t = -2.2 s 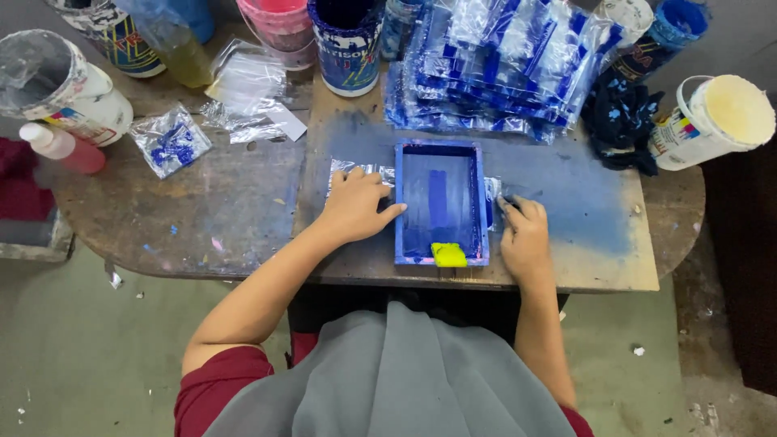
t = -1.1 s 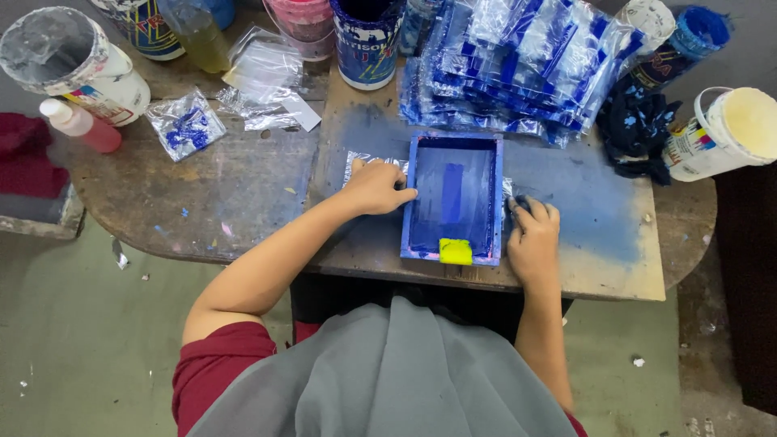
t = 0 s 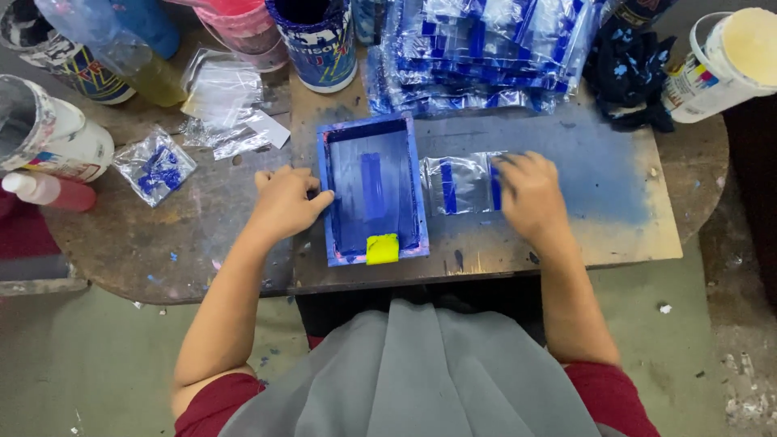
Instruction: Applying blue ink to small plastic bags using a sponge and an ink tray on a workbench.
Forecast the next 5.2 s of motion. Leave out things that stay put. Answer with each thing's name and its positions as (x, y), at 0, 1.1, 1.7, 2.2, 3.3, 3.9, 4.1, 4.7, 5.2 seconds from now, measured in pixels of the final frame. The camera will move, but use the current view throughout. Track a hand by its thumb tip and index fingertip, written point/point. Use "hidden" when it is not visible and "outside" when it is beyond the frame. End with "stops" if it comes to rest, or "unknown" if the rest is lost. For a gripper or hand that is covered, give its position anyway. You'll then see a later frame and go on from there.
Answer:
blue screen frame ink tray: (373, 189) (404, 194) stops
clear plastic bag strip with blue stripes: (437, 186) (457, 169) (457, 169) (457, 186) (450, 184) (443, 182) (440, 182) (433, 182) (421, 178)
left hand: (334, 191)/(319, 198) (367, 193)/(347, 206) (370, 192)/(349, 209) (339, 192)/(330, 180) (339, 199)/(330, 171) (352, 223)/(340, 195) (352, 224)/(341, 195) (352, 223)/(343, 186) (330, 191)/(352, 185)
right hand: (504, 176)/(494, 166) (461, 186)/(452, 182) (464, 185)/(455, 182) (477, 188)/(469, 173) (477, 187)/(470, 172) (461, 198)/(456, 183) (461, 198)/(456, 184) (465, 194)/(453, 182) (477, 194)/(453, 184)

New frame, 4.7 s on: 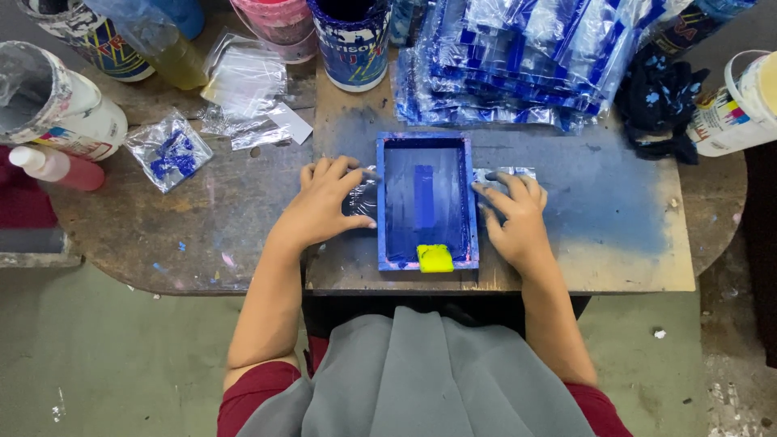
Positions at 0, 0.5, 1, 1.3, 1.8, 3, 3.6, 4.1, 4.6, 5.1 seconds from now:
yellow sponge squeegee: (435, 257) (435, 257) (435, 257) (435, 257) (442, 221) (447, 146) (422, 249) (421, 161) (427, 247) (434, 166)
left hand: (371, 225)/(365, 186) (350, 189)/(373, 185) (389, 212)/(378, 187) (390, 211)/(376, 187) (394, 231)/(377, 184) (394, 247)/(384, 179) (394, 248)/(381, 178) (393, 247)/(380, 180) (391, 233)/(382, 182) (388, 217)/(384, 159)
right hand: (486, 205)/(475, 191) (498, 206)/(474, 193) (495, 206)/(476, 193) (461, 244)/(454, 235) (454, 232)/(449, 222) (463, 150)/(460, 146) (443, 261)/(431, 250) (440, 171)/(434, 163) (450, 251)/(437, 241) (453, 170)/(444, 166)

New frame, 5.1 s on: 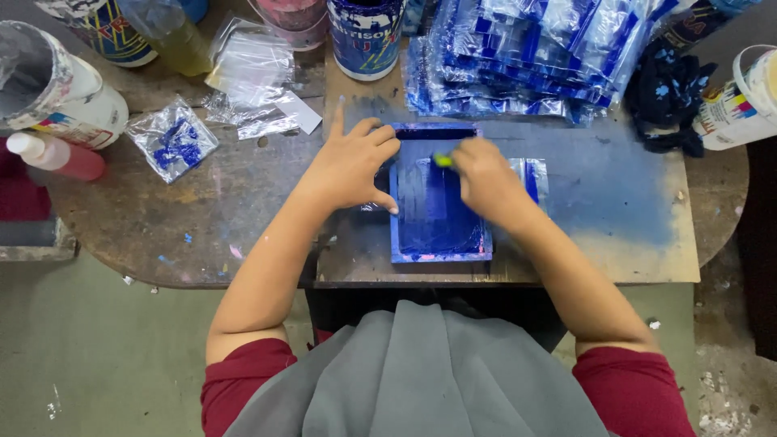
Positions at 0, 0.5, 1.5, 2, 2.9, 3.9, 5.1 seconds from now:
yellow sponge squeegee: (443, 160) (446, 211) (416, 149) (414, 249) (429, 239) (443, 248) (422, 248)
right hand: (461, 165)/(452, 161) (464, 214)/(450, 208) (430, 154)/(422, 148) (436, 255)/(418, 246) (451, 244)/(434, 234) (462, 250)/(451, 247) (440, 252)/(428, 246)

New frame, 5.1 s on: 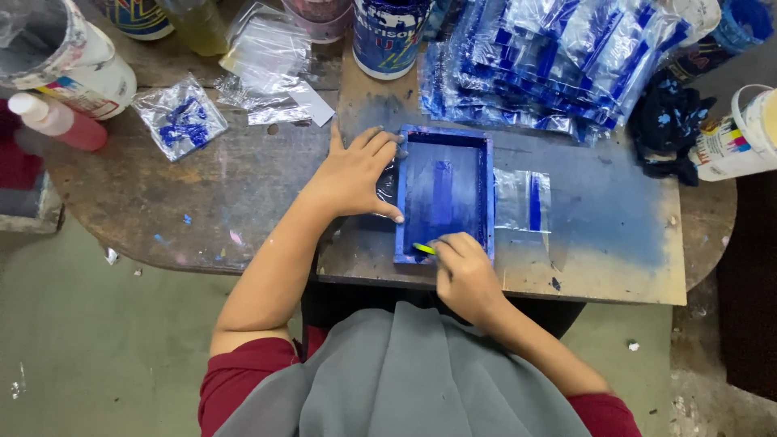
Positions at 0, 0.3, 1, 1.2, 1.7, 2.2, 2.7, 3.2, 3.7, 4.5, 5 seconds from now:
yellow sponge squeegee: (425, 249) (445, 184) (444, 243) (466, 192) (462, 191) (468, 210) (444, 190) (432, 172) (415, 207) (421, 136) (415, 250)
left hand: (405, 221)/(394, 153) (405, 223)/(394, 157) (405, 224)/(392, 159) (405, 225)/(392, 162) (404, 223)/(391, 162) (405, 220)/(388, 164) (406, 210)/(397, 144) (408, 214)/(400, 140) stops
right hand: (442, 255)/(430, 248) (457, 195)/(450, 189) (465, 254)/(455, 245) (484, 199)/(473, 191) (485, 194)/(470, 191) (484, 217)/(475, 212) (465, 198)/(450, 192) (450, 177)/(439, 173) (436, 209)/(421, 208) (441, 140)/(432, 138) (435, 252)/(419, 251)

